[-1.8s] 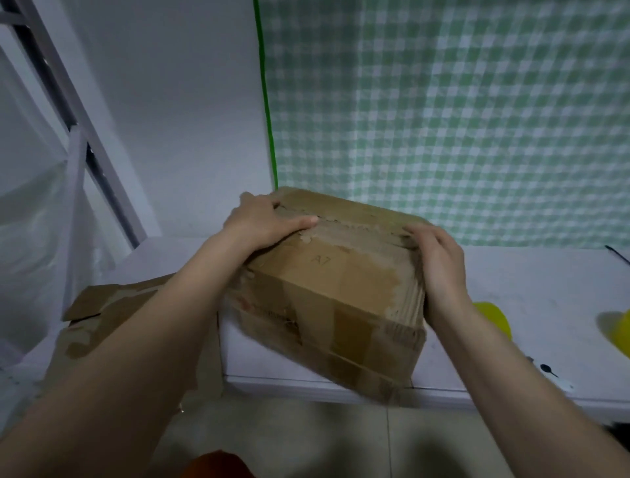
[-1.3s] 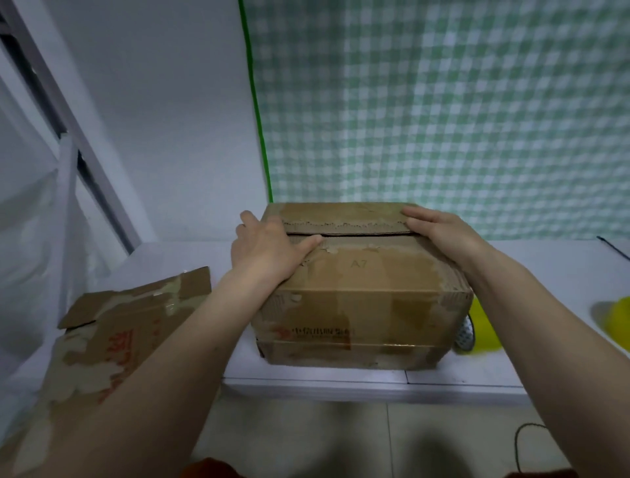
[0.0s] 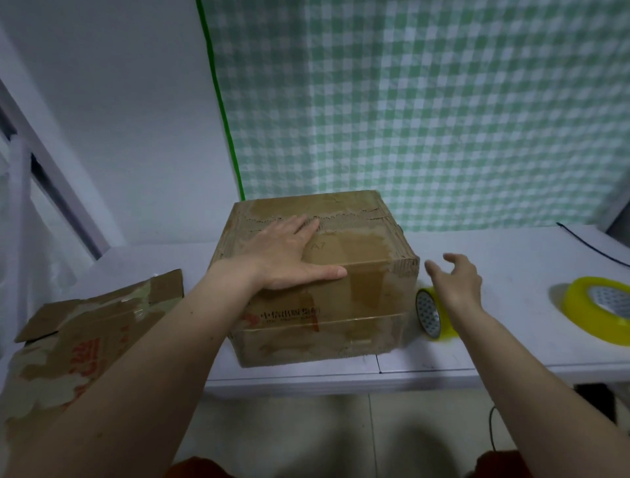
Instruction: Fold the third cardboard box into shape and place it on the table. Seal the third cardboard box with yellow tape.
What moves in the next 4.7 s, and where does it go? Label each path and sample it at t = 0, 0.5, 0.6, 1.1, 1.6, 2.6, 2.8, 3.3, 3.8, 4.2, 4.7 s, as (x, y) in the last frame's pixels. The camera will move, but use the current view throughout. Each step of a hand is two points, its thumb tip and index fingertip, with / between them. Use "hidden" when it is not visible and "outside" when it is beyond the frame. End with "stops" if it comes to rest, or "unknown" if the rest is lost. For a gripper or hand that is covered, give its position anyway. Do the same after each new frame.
small yellow tape roll: (434, 313) (470, 323) (480, 327) (557, 240) (347, 195) (272, 174) (270, 173) (234, 186) (213, 190) (203, 194) (204, 193)
left hand: (344, 272)/(321, 217) (346, 274)/(320, 219) (347, 275)/(321, 220) (353, 275)/(323, 209) (344, 230)/(330, 211) (270, 202)/(272, 210) (263, 205)/(269, 214) (211, 207)/(214, 207) (212, 222)/(213, 228) (225, 232)/(229, 244) (273, 219)/(263, 202)
right hand: (428, 260)/(446, 257) (457, 318)/(460, 319) (472, 328)/(473, 322) (497, 218)/(512, 230) (365, 188)/(362, 193) (321, 195)/(312, 177) (333, 192)/(318, 171) (303, 172)/(303, 174) (277, 173)/(280, 171) (274, 176)/(275, 175) (276, 188)/(283, 183)

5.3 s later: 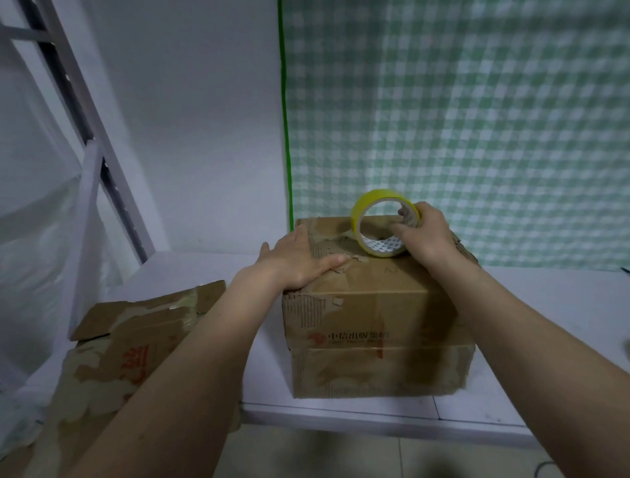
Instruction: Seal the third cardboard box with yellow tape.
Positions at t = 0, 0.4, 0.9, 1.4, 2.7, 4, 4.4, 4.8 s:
brown cardboard box: (379, 306) (386, 306) (394, 313) (397, 327) (417, 336) (416, 337) (429, 355) (424, 357)
small yellow tape roll: (384, 224) (387, 217) (418, 226) (411, 238) (479, 246) (538, 262) (527, 272) (515, 281)
left hand: (346, 254)/(314, 226) (351, 251)/(311, 228) (357, 253)/(310, 235) (350, 268)/(302, 238) (393, 295)/(335, 249) (390, 292)/(336, 255) (388, 315)/(342, 284) (383, 327)/(343, 281)
right hand: (391, 221)/(399, 213) (405, 207)/(410, 215) (439, 219)/(447, 240) (441, 231)/(445, 249) (513, 235)/(503, 235) (546, 262)/(541, 259) (531, 271)/(526, 267) (523, 280)/(518, 277)

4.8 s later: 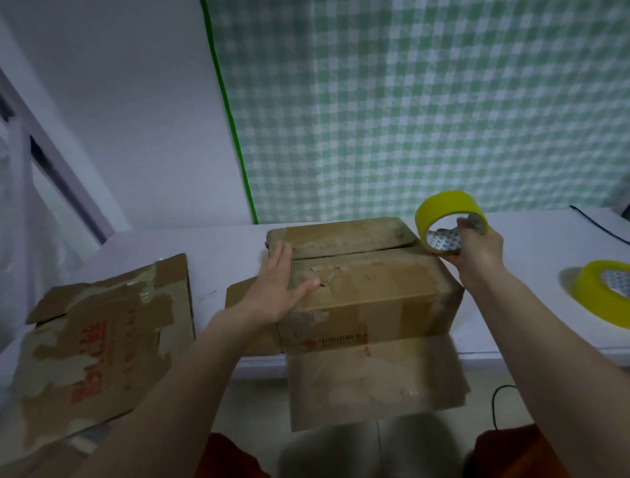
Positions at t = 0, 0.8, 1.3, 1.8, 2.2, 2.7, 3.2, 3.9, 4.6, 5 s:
brown cardboard box: (362, 301) (358, 301) (357, 301) (357, 300) (350, 293) (329, 279) (322, 262) stops
small yellow tape roll: (450, 223) (450, 221) (448, 234) (448, 246) (447, 252) (451, 291) (431, 306) stops
small white box cutter: (505, 327) (505, 327) hidden hidden hidden hidden hidden (508, 317) (408, 274) (456, 273)
left hand: (324, 277)/(289, 239) (323, 276)/(281, 246) (322, 277)/(283, 247) (316, 276)/(286, 252) (458, 280)/(404, 237) (400, 283)/(396, 241) (353, 295)/(393, 259) (399, 313)/(375, 301) (406, 291)/(404, 290) (405, 292)/(404, 293)
right hand: (457, 221)/(454, 219) (463, 217)/(454, 214) (463, 238)/(453, 225) (459, 252)/(452, 241) (452, 262)/(450, 252) (467, 298)/(462, 279) (436, 330)/(439, 305) (499, 329)/(505, 330) (414, 272)/(405, 270) (470, 275)/(457, 268)

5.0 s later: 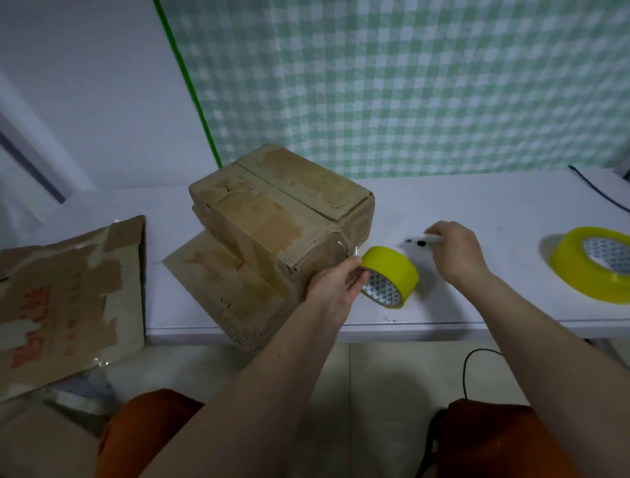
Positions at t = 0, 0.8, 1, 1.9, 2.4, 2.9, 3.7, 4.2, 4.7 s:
brown cardboard box: (279, 227) (279, 227) (279, 227) (271, 229) (267, 226) (247, 253) (269, 259) (270, 256) (280, 255)
small yellow tape roll: (388, 277) (419, 253) (424, 277) (429, 283) stops
small white box cutter: (425, 240) (442, 253) (447, 256) stops
left hand: (364, 260)/(363, 262) (390, 267)/(392, 252) (367, 304)/(392, 285) (324, 274)/(301, 206) (314, 269)/(301, 209) (262, 324)/(251, 243) (276, 312)/(219, 239) (274, 312)/(241, 231) (268, 312)/(276, 261)
right hand: (441, 243)/(429, 236) (408, 277)/(422, 248) (423, 306)/(428, 280) (365, 188)/(383, 189) (360, 215)/(381, 212) (326, 237)/(334, 258) (251, 280)/(264, 247) (259, 273)/(264, 237) (262, 206)/(274, 183)

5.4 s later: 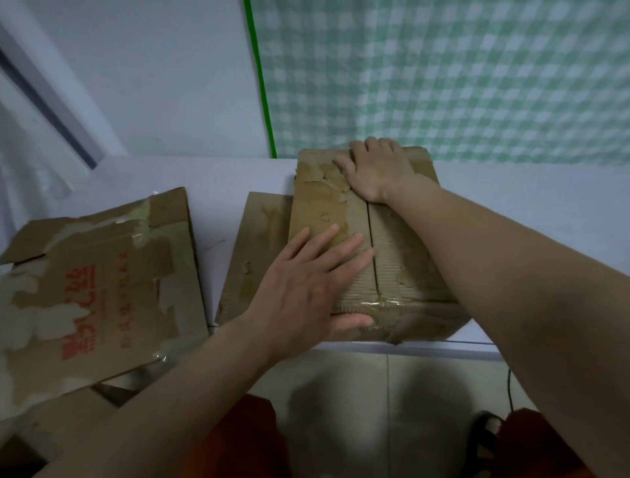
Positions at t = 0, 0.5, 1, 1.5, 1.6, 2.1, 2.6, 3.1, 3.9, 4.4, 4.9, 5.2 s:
brown cardboard box: (366, 244) (375, 259) (381, 269) stops
small yellow tape roll: (549, 298) (549, 298) (543, 300) (565, 312) (569, 318) (575, 326) (593, 341) (593, 347) (571, 332) (561, 334) (556, 345) (555, 348)
left hand: (370, 317)/(364, 251) (380, 316)/(371, 243) (469, 405)/(498, 346) (512, 365)/(476, 299) (503, 347)/(485, 288) (519, 348)/(533, 311) (594, 367)/(597, 338) (597, 379)/(584, 340) (584, 380)/(584, 365) (572, 382)/(578, 371) (570, 382)/(585, 370) (576, 385)/(597, 372)
right hand: (341, 154)/(356, 147) (405, 298)/(406, 245) (553, 336)/(556, 300) (570, 346)/(566, 331) (573, 353)/(572, 340) (574, 357)/(571, 343) outside/(614, 356) (622, 354)/(598, 332) outside (612, 363)/outside (608, 363)/outside (610, 366)/outside

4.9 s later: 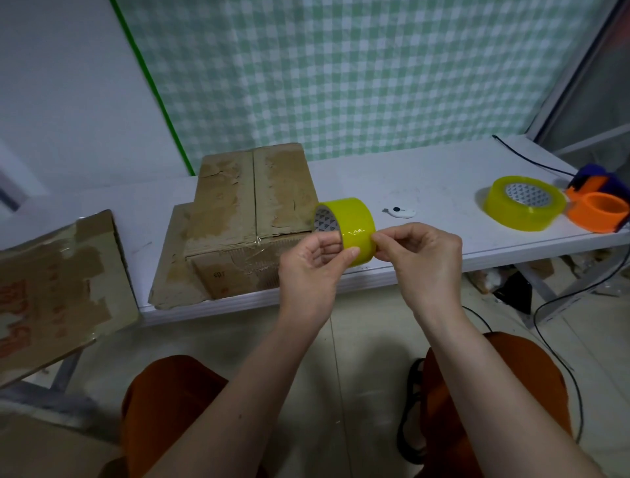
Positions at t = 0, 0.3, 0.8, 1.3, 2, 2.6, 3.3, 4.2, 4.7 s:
small yellow tape roll: (345, 231) (346, 233) (343, 233) (342, 228) (342, 231) (355, 223) (369, 238) (362, 232) (362, 228)
left hand: (356, 251)/(351, 235) (360, 251)/(355, 233) (357, 250)/(357, 236) (353, 248)/(347, 234) (354, 252)/(348, 239) (366, 250)/(366, 237) (375, 266)/(374, 244) (367, 265)/(369, 250) (367, 262)/(367, 247)
right hand: (374, 235)/(377, 234) (377, 237)/(379, 240) (365, 252)/(370, 256) (370, 234)/(371, 226) (368, 241)/(366, 248) (352, 235)/(358, 224) (368, 228)/(358, 228) (357, 249)/(347, 236) (355, 249)/(346, 227)

